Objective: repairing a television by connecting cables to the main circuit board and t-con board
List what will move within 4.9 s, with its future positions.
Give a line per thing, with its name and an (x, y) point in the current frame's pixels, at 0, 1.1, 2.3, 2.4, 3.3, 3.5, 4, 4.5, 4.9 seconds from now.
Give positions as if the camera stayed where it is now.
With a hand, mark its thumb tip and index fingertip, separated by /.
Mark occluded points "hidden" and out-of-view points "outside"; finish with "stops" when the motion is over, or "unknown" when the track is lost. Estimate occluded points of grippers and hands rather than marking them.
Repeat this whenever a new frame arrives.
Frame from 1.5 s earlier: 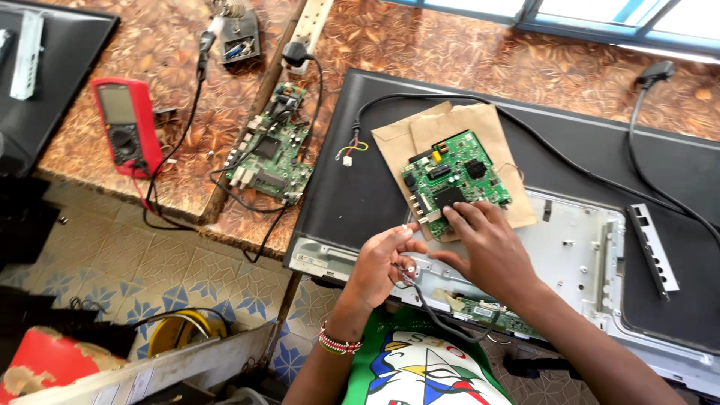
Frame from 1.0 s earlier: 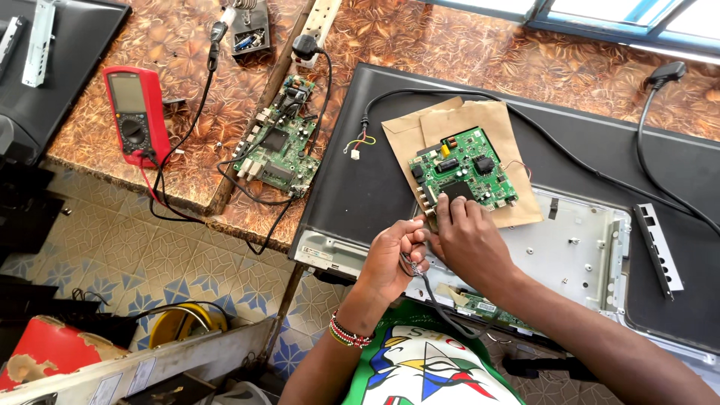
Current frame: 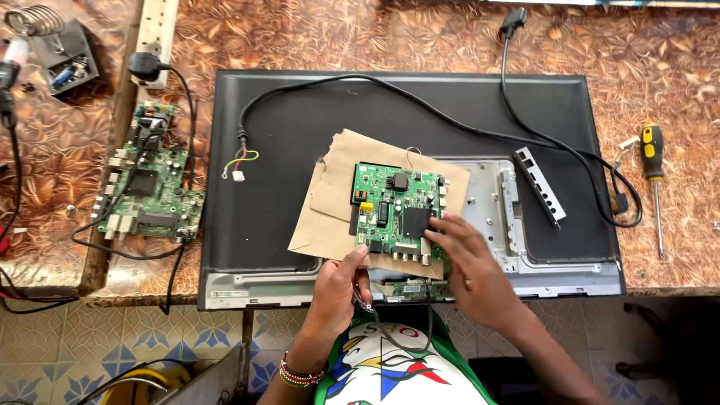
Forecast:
green main circuit board with black heatsinks: (398, 210) (424, 205) (425, 198) stops
brown paper envelope: (377, 202) (409, 206) stops
short black sleeved t-con cable: (394, 341) (406, 363) (415, 307) (423, 297) (474, 229) (472, 238) (465, 249) (500, 240) (514, 242)
left hand: (363, 249)/(368, 278) (369, 270)/(398, 280) (390, 258)/(402, 236) (403, 269)/(420, 245) (439, 254)/(441, 230) (444, 246)/(445, 233) (469, 247)/(476, 233) (494, 246)/(497, 231) (513, 240)/(507, 228)
right hand: (457, 262)/(426, 229) (473, 223)/(475, 204) (399, 314)/(397, 287) (426, 293)/(423, 272) (476, 254)/(472, 233) (467, 260)/(469, 259) (464, 267)/(471, 272) (506, 256)/(519, 243) (542, 225)/(532, 227)

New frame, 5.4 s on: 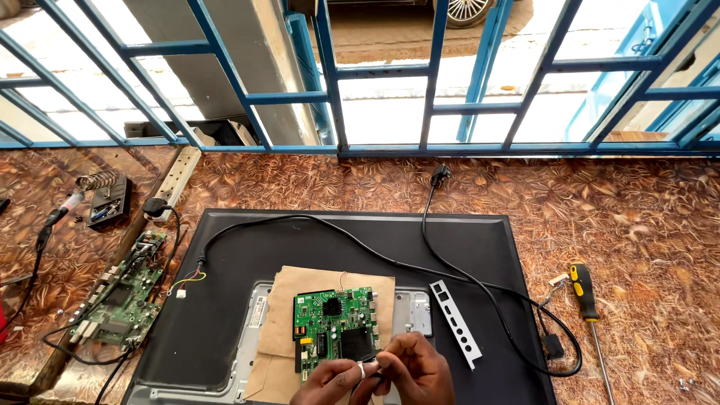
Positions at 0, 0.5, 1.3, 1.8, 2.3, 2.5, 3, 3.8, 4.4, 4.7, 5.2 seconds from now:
short black sleeved t-con cable: (369, 367) (367, 357) (366, 360) (364, 363) (360, 375) (356, 370) outside outside outside outside outside
left hand: (372, 394)/(372, 363) (369, 358)/(368, 355) (369, 370)/(365, 365) (365, 374)/(360, 369) (364, 385)/(364, 376) (358, 378)/(359, 361) (355, 378)/(358, 359) (353, 377)/(348, 358) (343, 369)/(323, 365) (342, 373)/(316, 374) (339, 380)/(319, 372)
right hand: (380, 353)/(387, 359) (376, 358)/(373, 356) (378, 369)/(373, 369) (372, 369)/(369, 368) (374, 377)/(360, 370) (361, 385)/(363, 367) (362, 379)/(363, 366) (359, 381)/(364, 375) (354, 385)/(370, 394) (353, 390)/(366, 397) (361, 398)/(371, 397)

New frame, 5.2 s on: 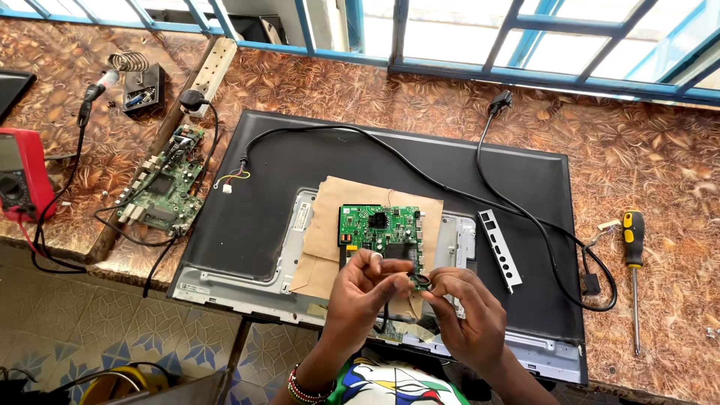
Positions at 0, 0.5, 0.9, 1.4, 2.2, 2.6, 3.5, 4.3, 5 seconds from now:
short black sleeved t-con cable: (386, 312) (391, 280) (404, 289) (407, 310) (408, 316) (387, 319) (381, 299) (363, 282) (346, 266)
left hand: (401, 279)/(377, 272) (408, 286)/(409, 289) (416, 300)/(417, 297) (406, 295)/(406, 307) (397, 320)/(386, 348) (388, 326)/(391, 336) (374, 334)/(390, 322) (356, 298)/(370, 289) (348, 279)/(344, 258)
right hand: (427, 296)/(435, 297) (410, 297)/(416, 289) (415, 316)/(419, 314) (416, 325)/(424, 332) (430, 354)/(424, 350) (411, 309)/(401, 287) (390, 275)/(395, 259) (388, 264)/(387, 242) (386, 258)/(381, 248)

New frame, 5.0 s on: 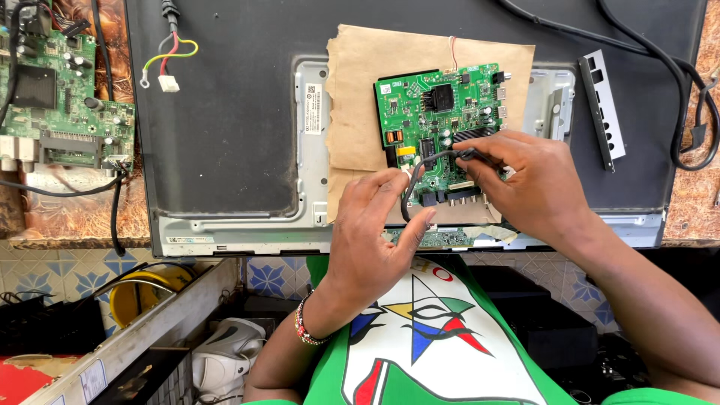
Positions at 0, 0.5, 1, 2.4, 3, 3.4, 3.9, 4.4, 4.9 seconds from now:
left hand: (430, 210)/(414, 175) (432, 213)/(408, 175) (434, 215)/(411, 168) (428, 222)/(410, 168) (429, 225)/(412, 165) (428, 225)/(412, 166) (424, 225)/(405, 163) (428, 232)/(405, 176) (429, 230)/(409, 178)
right hand: (466, 158)/(457, 144) (463, 160)/(463, 148) (460, 166)/(460, 149) (469, 156)/(467, 145) (463, 159)/(464, 158) (458, 164)/(460, 154) (453, 175)/(453, 148) (452, 179)/(451, 155) (454, 181)/(452, 149)

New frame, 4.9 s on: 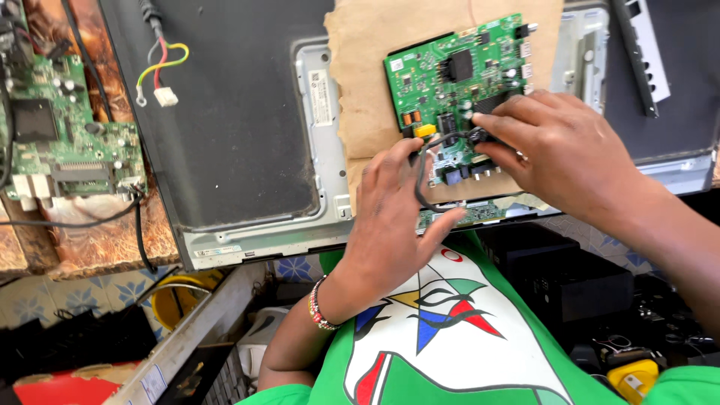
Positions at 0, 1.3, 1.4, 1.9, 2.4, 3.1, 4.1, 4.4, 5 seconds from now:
green main circuit board with black heatsinks: (464, 101) (457, 97) (458, 96) (461, 96) (452, 99) (456, 107) (465, 99) (468, 101) (445, 99)
brown paper envelope: (444, 96) (444, 96) (444, 96) (444, 96) (433, 110) (436, 106) (445, 98) (451, 103) (434, 101)
short black sleeved t-con cable: (422, 169) (499, 140) (500, 139) (507, 139) (451, 212) stops
left hand: (461, 210)/(432, 156) (477, 143)/(471, 142) (478, 141)/(470, 147) (502, 166)/(479, 122) (346, 106)/(325, 81) (366, 124)/(356, 117) (385, 102)/(347, 101) (403, 128)/(377, 96) (378, 113)/(357, 82)
right hand: (479, 151)/(474, 116) (515, 187)/(529, 123) (517, 185)/(531, 121) (525, 176)/(535, 123) (508, 170)/(502, 20) (484, 155)/(505, 20) (494, 146)/(510, 20) (553, 60)/outside (548, 149)/(550, 143)

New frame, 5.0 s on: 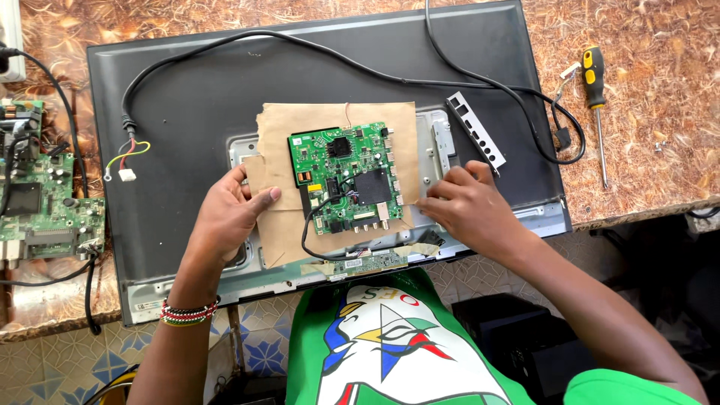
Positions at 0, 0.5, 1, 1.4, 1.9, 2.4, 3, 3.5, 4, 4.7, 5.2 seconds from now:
green main circuit board with black heatsinks: (347, 180) (338, 185) (325, 191) (314, 195) (320, 195) (317, 217) (327, 209) (342, 193) (353, 179) (206, 259) (206, 259)
brown paper envelope: (334, 181) (320, 190) (305, 197) (299, 203) (301, 209) (299, 231) (296, 227) (307, 209) (340, 182) (317, 214) (317, 214)
left hand: (283, 189)/(273, 170) (266, 201)/(255, 183) (257, 216)/(242, 199) (247, 224)/(236, 206) (256, 233)/(251, 208) (258, 266)/(251, 242) (262, 260)/(255, 234) (266, 237)/(260, 213) (294, 203)/(291, 183) (257, 225)/(246, 194) (243, 235)/(252, 233)
right hand: (420, 211)/(423, 207) (498, 182)/(503, 171) (405, 166)/(400, 160) (474, 143)/(457, 129) (392, 204)/(386, 182) (456, 189)/(437, 165) (560, 157)/(553, 156) (608, 132)/(610, 128) (496, 113)/(490, 116) (187, 186)/(173, 178) outside

